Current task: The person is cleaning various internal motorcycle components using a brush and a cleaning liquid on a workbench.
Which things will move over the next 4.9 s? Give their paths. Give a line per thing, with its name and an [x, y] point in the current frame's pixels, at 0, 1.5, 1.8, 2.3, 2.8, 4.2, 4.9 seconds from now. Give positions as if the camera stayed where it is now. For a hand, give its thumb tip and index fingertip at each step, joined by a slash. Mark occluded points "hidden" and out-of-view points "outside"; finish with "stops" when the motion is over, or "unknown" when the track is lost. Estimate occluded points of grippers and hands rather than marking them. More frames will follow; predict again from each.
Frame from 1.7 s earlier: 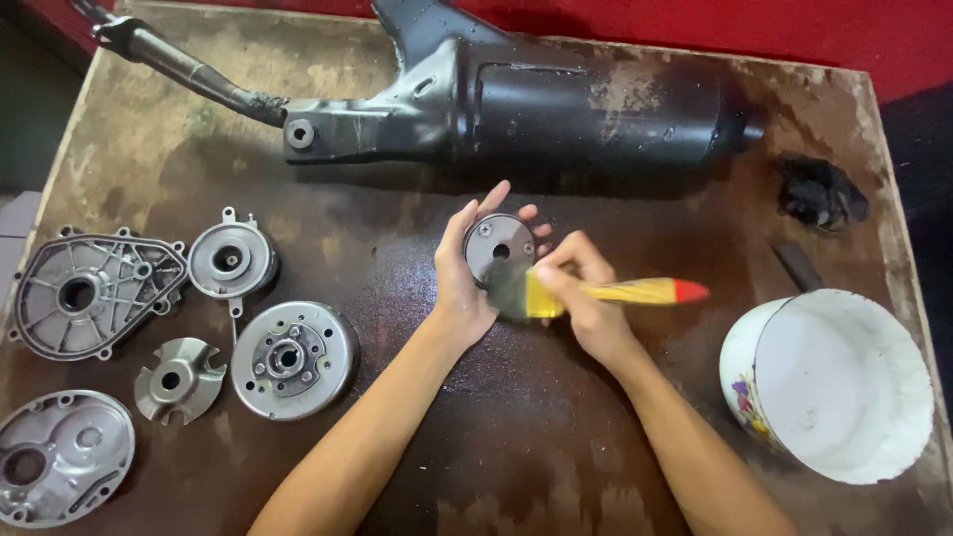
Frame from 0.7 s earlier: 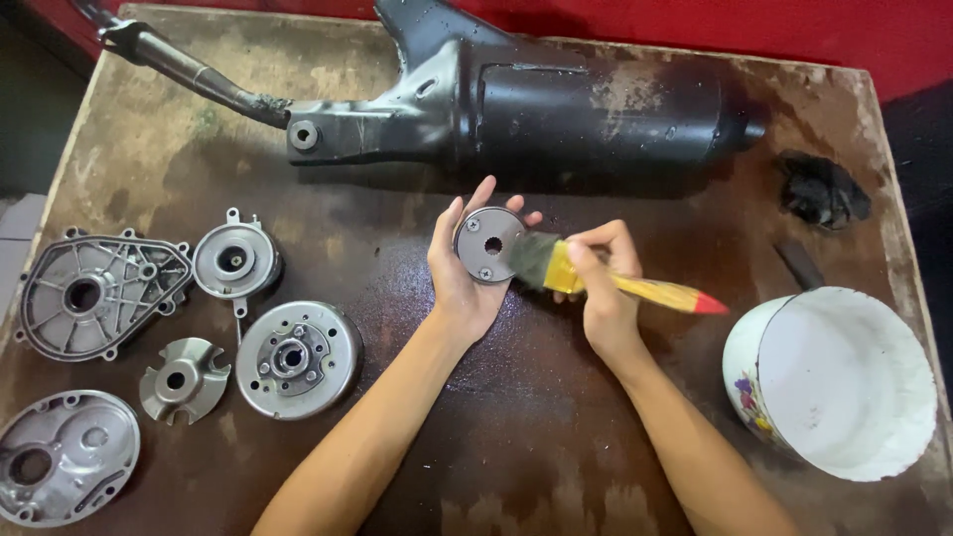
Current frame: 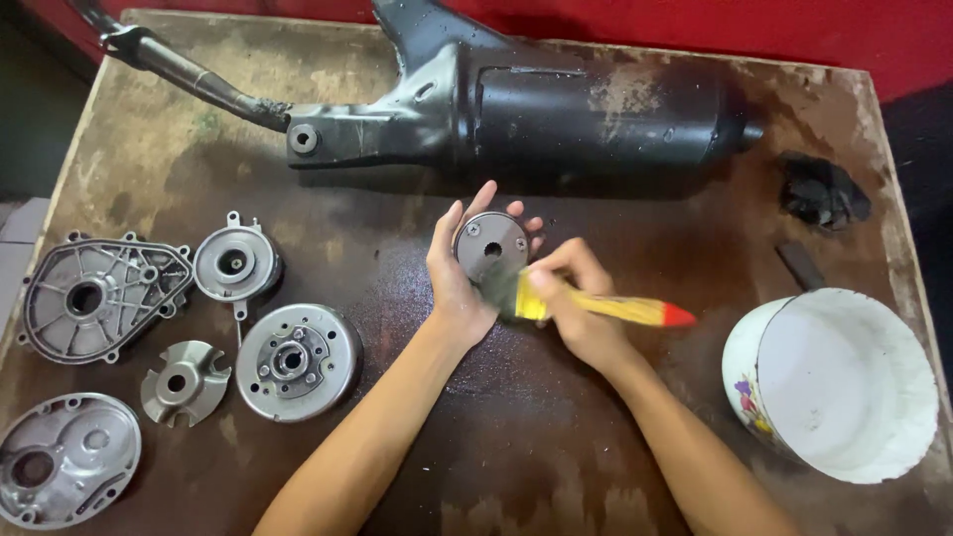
yellow paintbrush with red tip: [587, 302] [559, 255] [497, 218] [238, 142] [243, 153] [842, 278] [678, 259]
small gray metal disc with three screws: [491, 249] [460, 233] [399, 198] [203, 184] [218, 197] [245, 210] [245, 210]
round silver flywheel with holes: [295, 362] [295, 362] [295, 362] [295, 362] [295, 362] [500, 274] [579, 284]
left hand: [455, 204]/[496, 181] [462, 200]/[467, 174] [396, 167]/[401, 148] [180, 146]/[183, 156] [210, 175]/[200, 164] [517, 331]/[503, 233] [596, 336]/[579, 233]
right hand: [539, 275]/[541, 276] [526, 223]/[518, 216] [458, 187]/[440, 187] [185, 134]/[190, 154] [183, 143]/[211, 170] [782, 277]/[786, 269] [623, 238]/[630, 238]

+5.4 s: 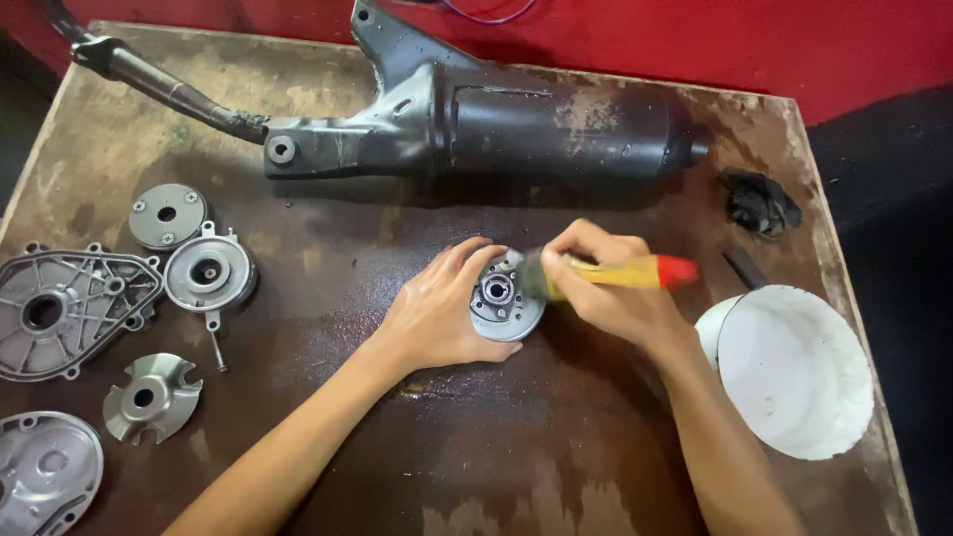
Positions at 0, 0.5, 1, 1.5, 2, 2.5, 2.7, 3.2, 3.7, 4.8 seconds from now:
yellow paintbrush with red tip: [602, 274] [604, 301] [605, 304] [601, 310] [603, 303] [603, 310] [602, 299] [609, 293] [599, 297] [599, 298]
left hand: [511, 349]/[498, 247] [510, 349]/[500, 249] [505, 355]/[505, 259] [501, 353]/[498, 258] [509, 347]/[486, 266] [506, 354]/[497, 259] [509, 354]/[498, 252] [496, 359]/[504, 257] [505, 352]/[499, 255] [514, 351]/[496, 256]
right hand: [549, 256]/[556, 257] [547, 300]/[551, 301] [548, 289]/[556, 285] [539, 293]/[546, 295] [548, 289]/[552, 284] [540, 300]/[545, 302] [554, 270]/[563, 272] [564, 264]/[572, 264] [548, 280]/[556, 283] [552, 271]/[562, 271]

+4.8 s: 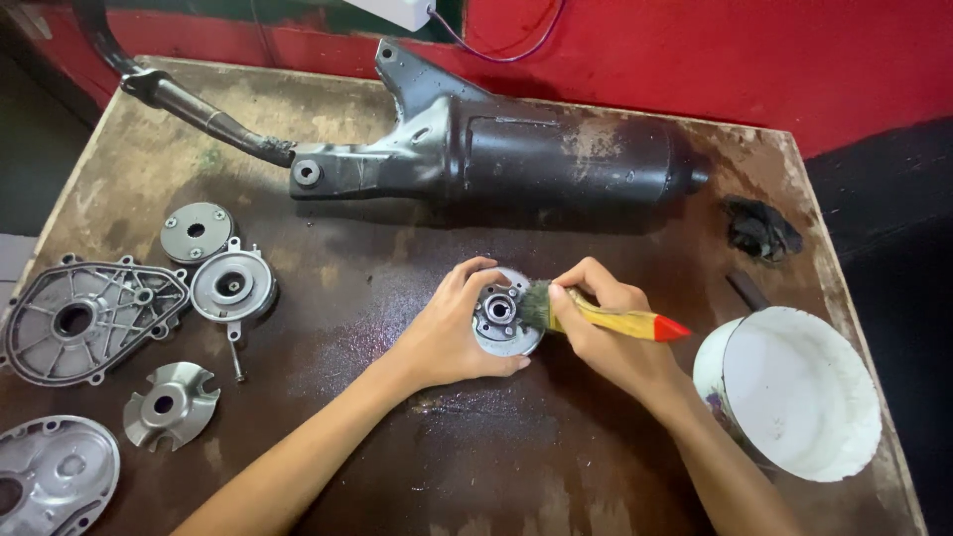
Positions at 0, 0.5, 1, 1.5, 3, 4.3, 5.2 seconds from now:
right hand: [555, 290]/[564, 290] [571, 276]/[575, 278] [558, 281]/[565, 279] [557, 286]/[561, 285] [545, 318]/[547, 311] [547, 286]/[553, 269] [544, 324]/[545, 320]

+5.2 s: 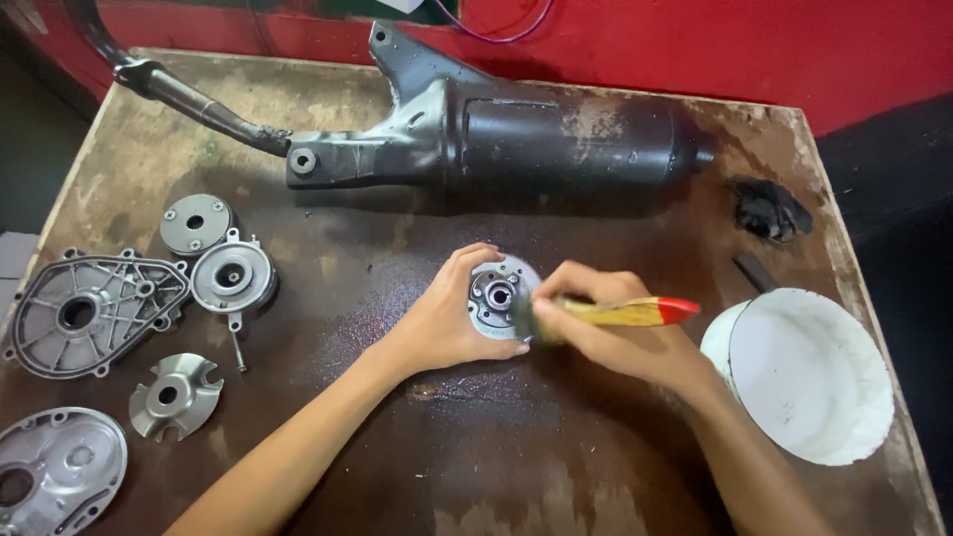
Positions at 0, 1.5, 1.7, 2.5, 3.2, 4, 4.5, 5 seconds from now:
yellow paintbrush with red tip: [602, 314] [532, 262] [538, 259] [528, 296] [561, 316] [619, 330] [622, 318] [618, 317]
left hand: [516, 349]/[496, 253] [492, 360]/[484, 230] [494, 360]/[486, 233] [493, 359]/[484, 224] [486, 361]/[494, 235] [493, 356]/[495, 239] stops
right hand: [543, 308]/[543, 304] [493, 247]/[499, 246] [496, 247]/[504, 249] [484, 275]/[491, 266] [512, 296]/[518, 287] [572, 311]/[569, 312] [578, 300]/[578, 304] [576, 290]/[577, 291]

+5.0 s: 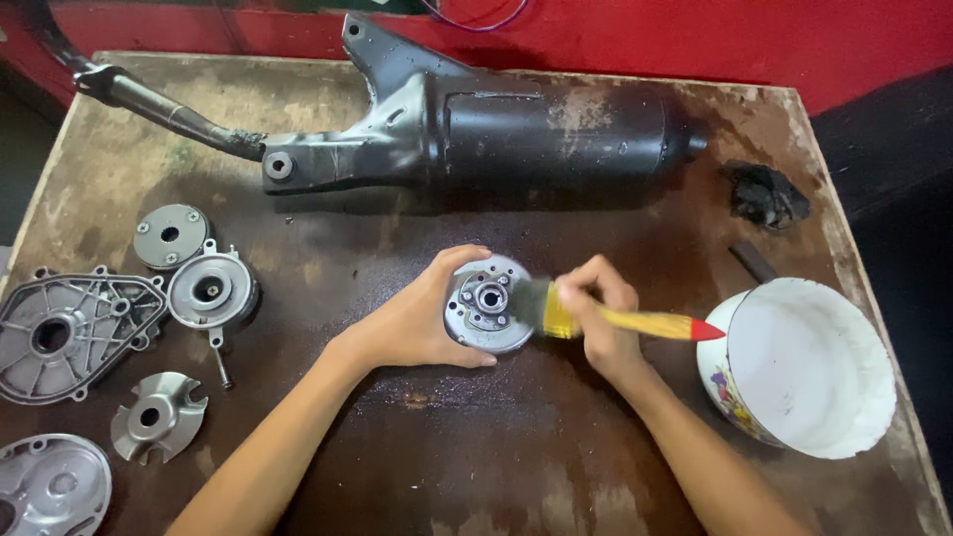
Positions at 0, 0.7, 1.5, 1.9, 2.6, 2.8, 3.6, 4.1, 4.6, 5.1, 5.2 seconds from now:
right hand: [568, 291]/[569, 292] [569, 289]/[566, 296] [572, 292]/[571, 294] [573, 278]/[572, 280] [566, 292]/[564, 296] [563, 295]/[566, 301] [566, 298]/[571, 307] [568, 311]/[569, 312] [562, 309]/[570, 311] [572, 278]/[575, 283] [560, 306]/[563, 311]

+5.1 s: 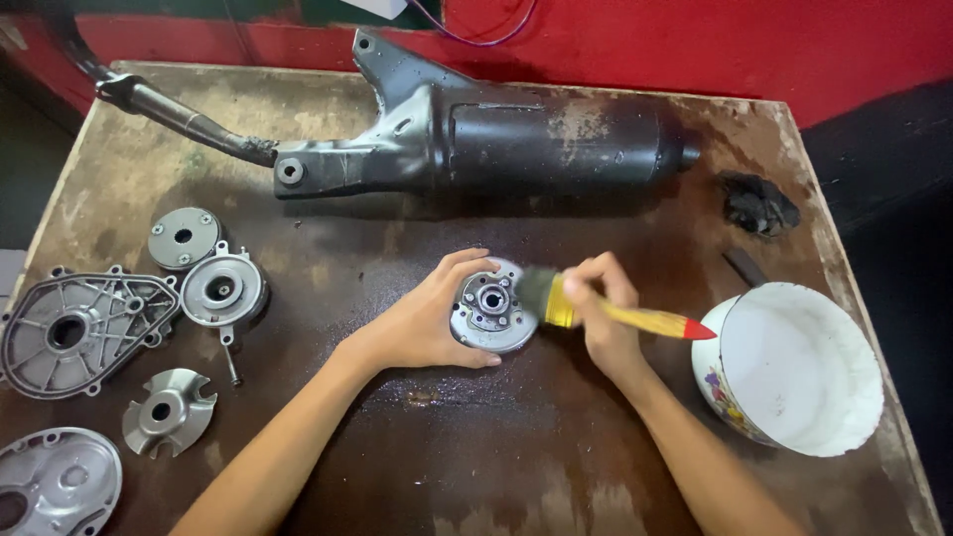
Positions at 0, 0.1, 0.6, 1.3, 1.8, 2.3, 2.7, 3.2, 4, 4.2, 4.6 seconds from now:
right hand: [571, 282]/[573, 287] [559, 309]/[562, 314] [560, 295]/[569, 299] [579, 266]/[588, 265] [570, 274]/[582, 275] [569, 278]/[577, 280] [558, 286]/[574, 285] [572, 272]/[583, 271] [569, 281]/[580, 279] [569, 280]/[577, 279] [560, 295]/[572, 293]

